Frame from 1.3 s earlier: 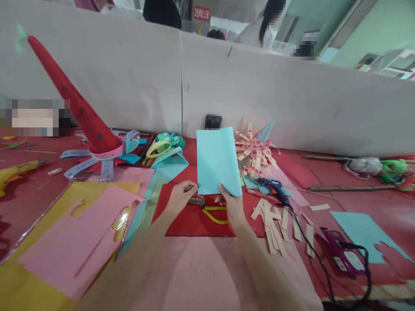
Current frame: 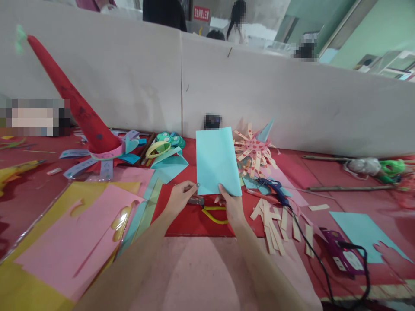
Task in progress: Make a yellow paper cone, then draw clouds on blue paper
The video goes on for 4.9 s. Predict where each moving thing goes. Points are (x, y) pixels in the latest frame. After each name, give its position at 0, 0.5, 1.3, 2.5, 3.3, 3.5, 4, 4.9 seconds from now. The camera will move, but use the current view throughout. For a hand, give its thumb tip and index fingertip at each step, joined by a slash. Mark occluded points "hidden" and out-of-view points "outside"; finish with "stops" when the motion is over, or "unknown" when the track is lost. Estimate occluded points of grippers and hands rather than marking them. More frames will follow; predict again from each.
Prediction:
folded light blue paper sheet: (217, 162) (217, 161) (218, 161) (217, 162) (216, 160) (223, 170) (217, 174) (216, 159)
right hand: (219, 185)/(220, 191) (219, 185)/(219, 189) (219, 185)/(220, 191) (219, 186)/(220, 191) (217, 187)/(218, 186) (209, 192)/(210, 189) (217, 191)/(218, 184) (228, 182)/(227, 180)

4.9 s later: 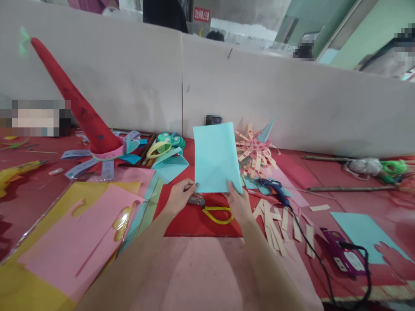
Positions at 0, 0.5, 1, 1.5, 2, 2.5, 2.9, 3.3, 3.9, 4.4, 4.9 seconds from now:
folded light blue paper sheet: (217, 159) (215, 159) (216, 159) (221, 165) (226, 165) (222, 165) (220, 166) (225, 175) stops
right hand: (229, 182)/(227, 180) (230, 185)/(225, 184) (232, 184)/(227, 187) (225, 193)/(224, 185) (232, 190)/(225, 187) (236, 186)/(227, 189) (238, 187)/(231, 182) (230, 195)/(226, 186) (239, 182)/(231, 183) (237, 183)/(236, 176) (243, 179)/(242, 176)

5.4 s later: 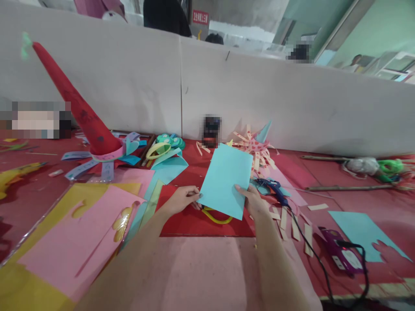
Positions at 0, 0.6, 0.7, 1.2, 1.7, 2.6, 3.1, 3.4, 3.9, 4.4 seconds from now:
folded light blue paper sheet: (226, 181) (227, 182) (227, 182) (226, 184) (226, 183) (227, 186) (229, 191) stops
right hand: (236, 186)/(234, 181) (247, 178)/(242, 179) (246, 177)/(243, 178) (235, 189)/(235, 181) (243, 180)/(241, 176) (245, 181)/(247, 172) (240, 184)/(242, 180) (248, 178)/(249, 175) (254, 178)/(251, 180) (258, 177)/(255, 180)

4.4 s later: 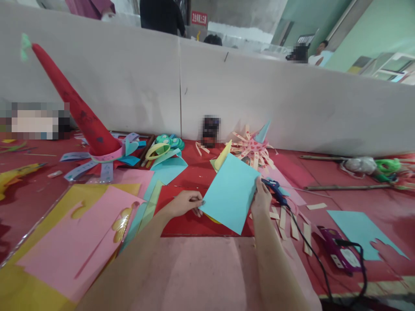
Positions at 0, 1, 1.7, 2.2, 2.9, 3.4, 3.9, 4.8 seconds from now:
folded light blue paper sheet: (230, 194) (230, 199) (231, 199) (232, 199) (231, 198) (227, 195) (217, 169) (223, 168)
left hand: (206, 201)/(201, 206) (206, 204)/(201, 208) (207, 204)/(201, 208) (207, 205)/(202, 209) (206, 203)/(203, 207) (203, 198)/(200, 203) (194, 184)/(194, 187) (191, 179)/(195, 185)
right hand: (258, 177)/(255, 180) (257, 178)/(253, 181) (260, 178)/(256, 181) (262, 180)/(257, 179) (262, 178)/(258, 179) (260, 177)/(252, 176) (230, 184)/(233, 193) (234, 180)/(237, 189)

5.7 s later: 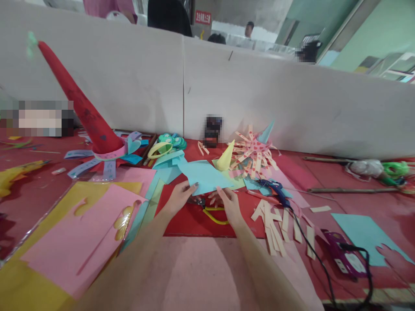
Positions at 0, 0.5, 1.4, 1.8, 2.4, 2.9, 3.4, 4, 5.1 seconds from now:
folded light blue paper sheet: (205, 175) (216, 179) (215, 179) (215, 180) (215, 179) (215, 179) (215, 178) (215, 180) (219, 186)
left hand: (199, 184)/(198, 189) (203, 188)/(200, 194) (203, 189)/(198, 194) (202, 189)/(199, 195) (202, 189)/(199, 196) (203, 190)/(199, 196) (203, 190)/(202, 197) (204, 191)/(201, 197) (209, 194)/(204, 205)
right hand: (218, 187)/(214, 193) (223, 184)/(222, 195) (217, 187)/(218, 197) (211, 190)/(211, 199) (210, 190)/(209, 199) (210, 191)/(209, 199) (215, 189)/(213, 195) (214, 189)/(212, 197) (218, 187)/(208, 184)

